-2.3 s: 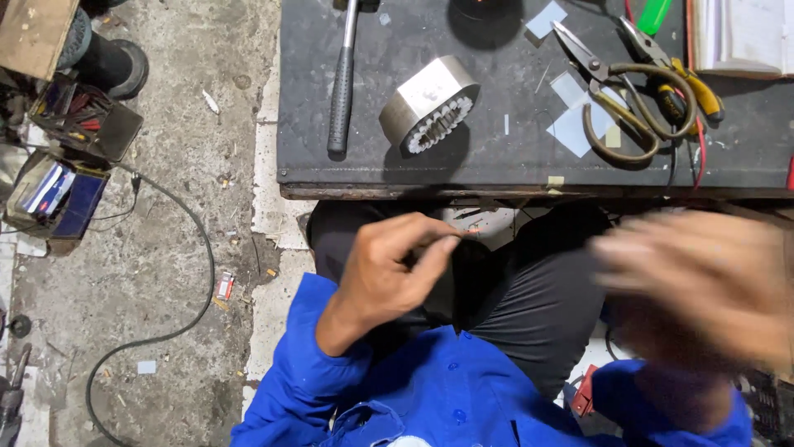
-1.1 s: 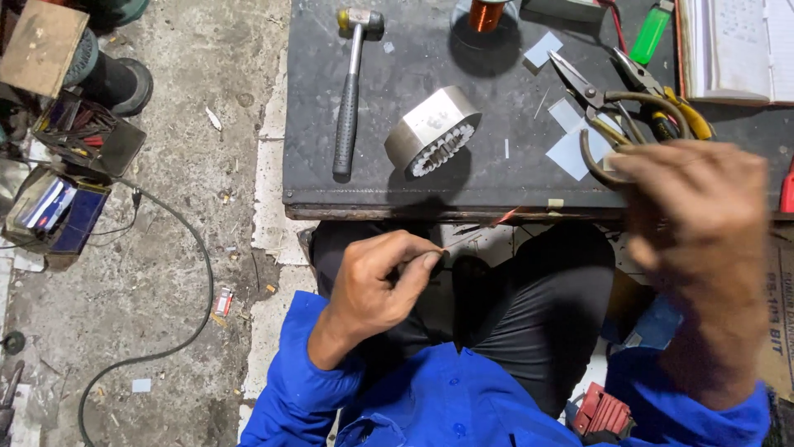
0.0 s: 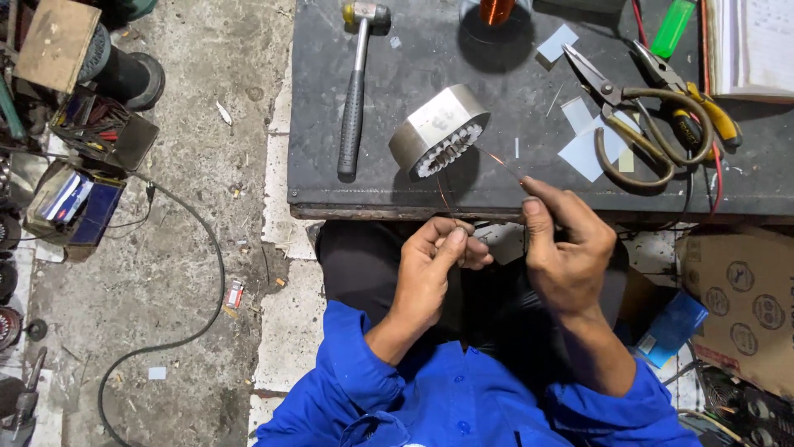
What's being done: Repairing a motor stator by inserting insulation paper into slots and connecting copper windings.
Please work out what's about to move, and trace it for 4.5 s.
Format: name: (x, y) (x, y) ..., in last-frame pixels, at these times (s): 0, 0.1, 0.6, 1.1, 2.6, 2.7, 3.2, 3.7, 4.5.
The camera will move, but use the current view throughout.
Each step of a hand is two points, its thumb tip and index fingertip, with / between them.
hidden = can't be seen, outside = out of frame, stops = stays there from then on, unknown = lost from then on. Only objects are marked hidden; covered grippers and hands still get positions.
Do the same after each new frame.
thin copper wire: (490, 223) (491, 223) (489, 220) (477, 211) (446, 201) (446, 202) (436, 182) (444, 204) (442, 200)
left hand: (460, 230)/(470, 230) (462, 226)/(473, 225) (464, 218)/(476, 218) (469, 213)/(483, 213) (438, 108)/(437, 115) (438, 107)/(436, 114) (439, 114)/(438, 121) (443, 124)/(434, 118) (435, 127)/(429, 119)
right hand: (530, 194)/(521, 177) (528, 192)/(518, 176) (515, 186)/(507, 170) (517, 184)/(507, 168) (483, 173)/(483, 148) (489, 175)/(486, 156) (435, 193)/(450, 196) (447, 220)/(459, 250) (453, 242)/(466, 261)

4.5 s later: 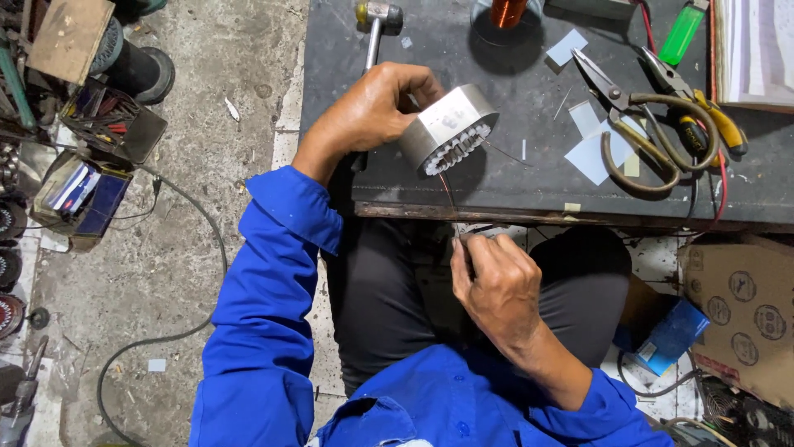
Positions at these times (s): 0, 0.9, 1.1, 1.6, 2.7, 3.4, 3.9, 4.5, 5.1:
left hand: (444, 125)/(439, 116) (439, 111)/(441, 112) (444, 110)/(440, 112) (446, 106)/(440, 109) (448, 108)/(442, 114) stops
right hand: (458, 239)/(470, 258) (488, 170)/(490, 170) (504, 177)/(506, 185) (496, 183)/(502, 182) (469, 206)/(448, 170) (476, 203)/(461, 162) (485, 200)/(468, 163) (483, 199)/(473, 154) (482, 196)/(472, 151)

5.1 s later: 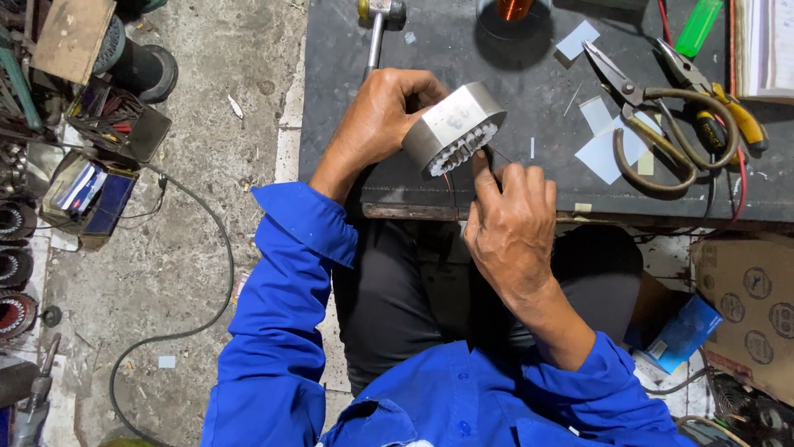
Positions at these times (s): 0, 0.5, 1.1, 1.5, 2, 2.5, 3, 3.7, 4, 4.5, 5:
thin copper wire: (452, 191) (452, 191) (452, 191) (453, 192) (452, 190) (461, 177) (461, 176) (448, 185) (449, 188) (496, 146) (463, 190)
right hand: (489, 196)/(479, 151) (488, 198)/(480, 156) (481, 203)/(482, 144) (482, 202)/(484, 144) (470, 189)/(477, 162) (467, 182)/(474, 194) (469, 177)/(475, 187) (468, 182)/(478, 171) (500, 154)/(506, 149) (509, 154)/(508, 148) (527, 155)/(525, 145)

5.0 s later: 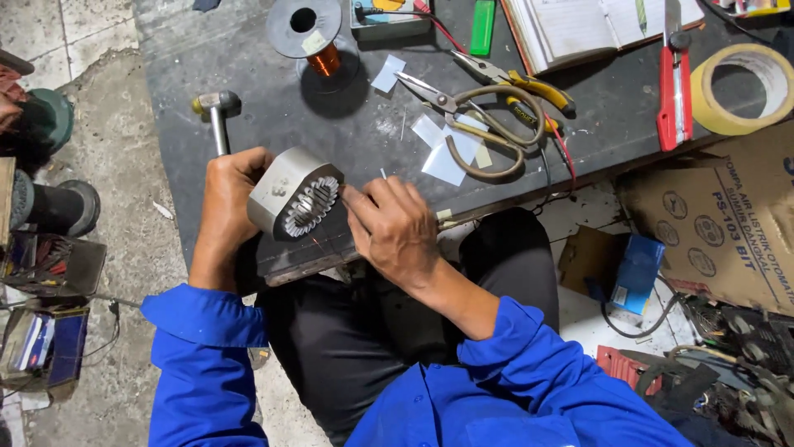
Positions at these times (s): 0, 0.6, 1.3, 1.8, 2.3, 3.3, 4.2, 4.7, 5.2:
thin copper wire: (319, 246) (301, 245) (312, 248) (310, 243) (307, 244) (316, 252) stops
large metal scissors: (475, 120) (475, 120) (475, 120) (475, 120) (475, 120) (489, 132) (412, 282) (413, 283) (375, 231)
left hand: (290, 175)/(276, 187) (275, 180)/(259, 188) (280, 180)/(263, 193) (269, 186)/(258, 190) (282, 177)/(272, 186) (283, 180)/(273, 185) (283, 177)/(275, 184) (288, 177)/(278, 188) (291, 180)/(279, 188)
right hand: (351, 200)/(346, 193) (346, 218)/(342, 212) (294, 286)/(309, 258) (307, 265)/(306, 259) (309, 265)/(308, 260) (481, 153)/(503, 135) (400, 315)/(440, 279) (407, 319)/(435, 276) (347, 247)/(373, 239)

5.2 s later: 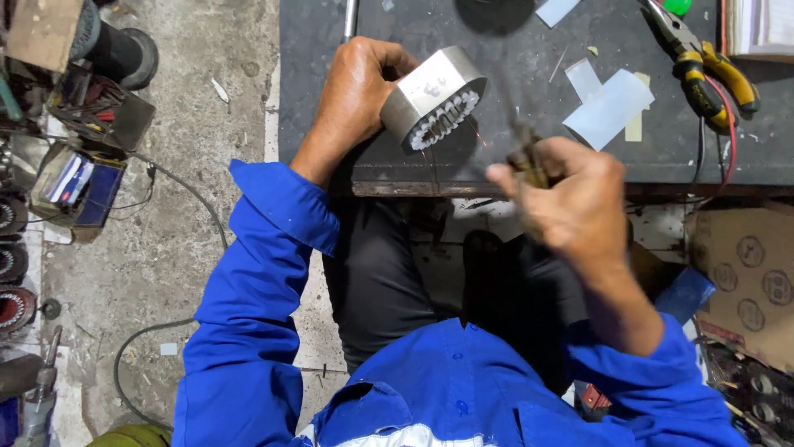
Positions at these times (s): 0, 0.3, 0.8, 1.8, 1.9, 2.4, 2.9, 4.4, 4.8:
large metal scissors: (527, 164) (548, 123) (578, 85) stops
left hand: (439, 80)/(422, 85) (436, 85)/(424, 80) (437, 82)/(424, 79) (417, 73)/(428, 68) (419, 75)/(430, 69) (435, 99)/(440, 83) (412, 97)/(430, 77) (430, 77)/(424, 83) (433, 78)/(423, 82)
right hand: (486, 172)/(513, 174) (501, 143)/(537, 136) (497, 112)/(511, 101) (475, 124)/(473, 123) (476, 126)/(474, 125) (478, 131)/(474, 121) (477, 128)/(475, 118) (453, 218)/(450, 189) (596, 121)/(610, 84)

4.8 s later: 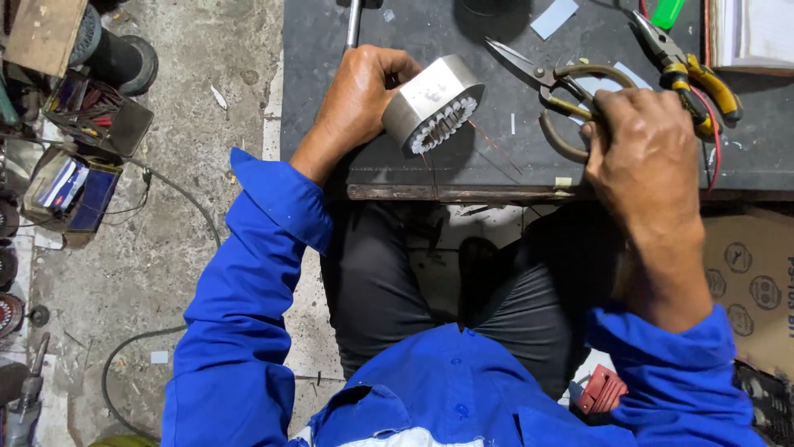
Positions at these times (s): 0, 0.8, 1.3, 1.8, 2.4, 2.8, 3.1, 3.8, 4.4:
thin copper wire: (432, 173) (430, 171) (428, 172) (430, 172) (431, 173) (429, 172) (430, 153) (430, 174) (431, 179)
large metal scissors: (572, 97) (564, 224) (502, 251) (499, 250) (599, 128) (589, 98) stops
left hand: (433, 86)/(424, 90) (434, 84)/(424, 89) (432, 84)/(424, 92) (433, 85)/(424, 91) (435, 86)/(426, 90) (427, 83)/(420, 87) (411, 83)/(407, 93) (420, 82)/(407, 95) (427, 83)/(419, 90)
right hand: (589, 128)/(602, 93) (553, 261)/(561, 234) (487, 281)/(525, 255) (481, 275)/(527, 257) (563, 166)/(621, 125) (519, 134)/(526, 126) (429, 177)/(431, 167) (456, 215)/(451, 204) (467, 126)/(480, 134)

